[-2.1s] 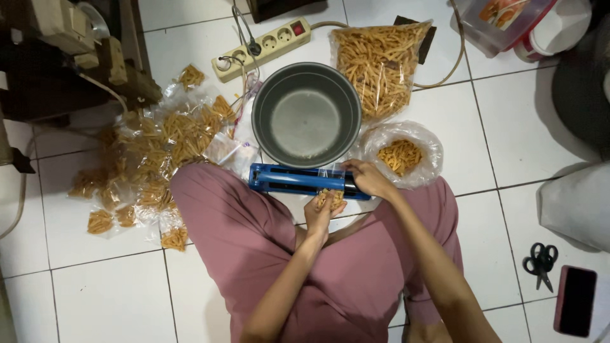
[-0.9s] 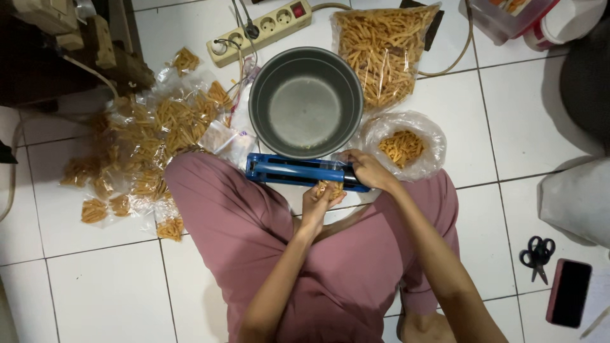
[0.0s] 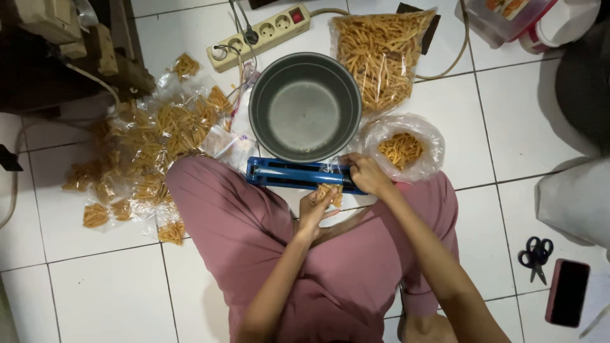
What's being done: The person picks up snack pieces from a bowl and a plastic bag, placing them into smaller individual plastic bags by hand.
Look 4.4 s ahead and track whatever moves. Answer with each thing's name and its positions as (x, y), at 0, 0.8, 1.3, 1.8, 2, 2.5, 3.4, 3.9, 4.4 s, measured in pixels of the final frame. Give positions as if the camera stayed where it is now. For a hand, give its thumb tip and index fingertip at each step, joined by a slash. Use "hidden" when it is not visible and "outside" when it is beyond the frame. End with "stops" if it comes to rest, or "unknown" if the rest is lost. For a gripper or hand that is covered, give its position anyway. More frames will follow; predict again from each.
left hand: (339, 187)/(334, 192) (337, 194)/(325, 189) (335, 192)/(327, 190) (331, 190)/(324, 190) stops

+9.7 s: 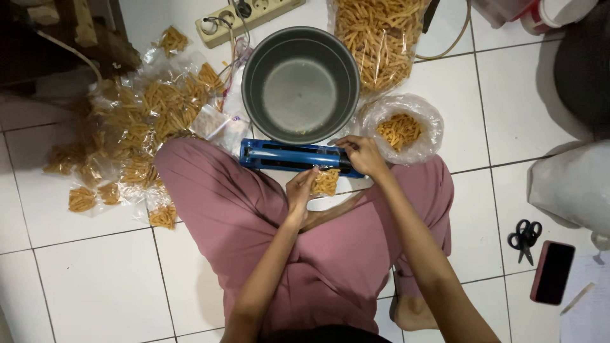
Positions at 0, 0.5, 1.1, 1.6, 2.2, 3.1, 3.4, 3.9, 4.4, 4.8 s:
small clear packet of snack sticks: (326, 181) (326, 182) (298, 168) (295, 103) (292, 105) hidden hidden hidden hidden hidden
clear plastic offcut: hidden hidden hidden (308, 75) (303, 75) (392, 44) hidden hidden hidden hidden
left hand: (319, 168)/(315, 168) (319, 170)/(315, 166) (286, 154)/(284, 149) (290, 82)/(290, 79) (281, 87)/(282, 86) (156, 122)/(127, 113) (307, 130)/(314, 116) (381, 115)/(393, 114) (387, 114)/(396, 111) (389, 116)/(399, 110)
right hand: (345, 147)/(334, 143) (347, 147)/(339, 144) (348, 135)/(339, 108) (291, 96)/(292, 64) (294, 100)/(294, 62) (370, 67)/(371, 63) (391, 142)/(388, 127) (390, 135)/(396, 133) (400, 135)/(404, 129) (398, 136)/(396, 132)

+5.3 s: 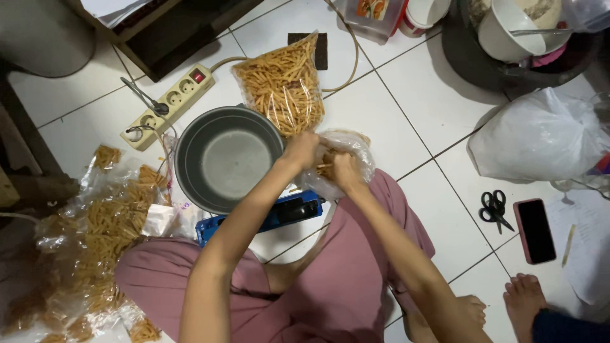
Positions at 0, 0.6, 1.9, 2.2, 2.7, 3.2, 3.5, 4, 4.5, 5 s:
handful of orange snack sticks: (327, 164) (339, 155) (349, 148) (341, 144) (249, 168) stops
left hand: (317, 155)/(325, 147) (307, 153)/(314, 142) (350, 221)/(359, 215) (306, 153)/(312, 151) (232, 151)/(233, 153) (229, 160)/(231, 156) (217, 163)/(218, 157) (153, 205)/(156, 200) (147, 218)/(147, 213) (156, 216)/(156, 211)
right hand: (333, 166)/(328, 165) (337, 169)/(334, 156) (346, 159)/(339, 146) (339, 157)/(332, 142) (239, 166)/(234, 153) (335, 169)/(331, 167) (322, 171)/(330, 164) (326, 169)/(333, 163) (330, 162)/(327, 158) (334, 162)/(327, 155)

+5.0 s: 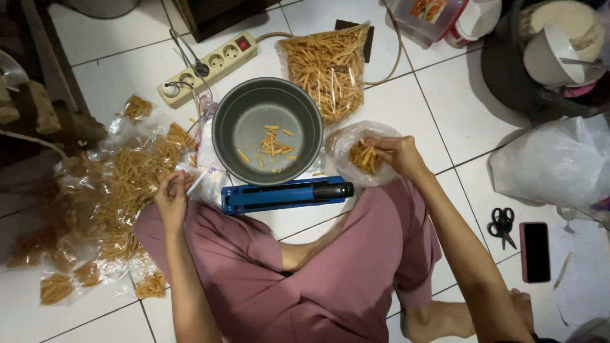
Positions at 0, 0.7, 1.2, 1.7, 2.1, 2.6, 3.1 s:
handful of orange snack sticks: (368, 150) (377, 134) (281, 137) (275, 144) stops
small empty clear plastic bag: (195, 181) (195, 181) (195, 181) (195, 181) (182, 181) (167, 180) (146, 190)
left hand: (182, 175)/(182, 170) (184, 172)/(184, 168) (180, 173)/(182, 168) (174, 171)/(176, 168) (195, 177)/(169, 162) (175, 177)/(172, 175) (165, 187)/(172, 185)
right hand: (370, 151)/(366, 143) (375, 131)/(377, 115) (277, 142)/(275, 129) (275, 142)/(267, 133) (283, 141)/(275, 127) (280, 144)/(273, 131) (186, 186)/(165, 174)

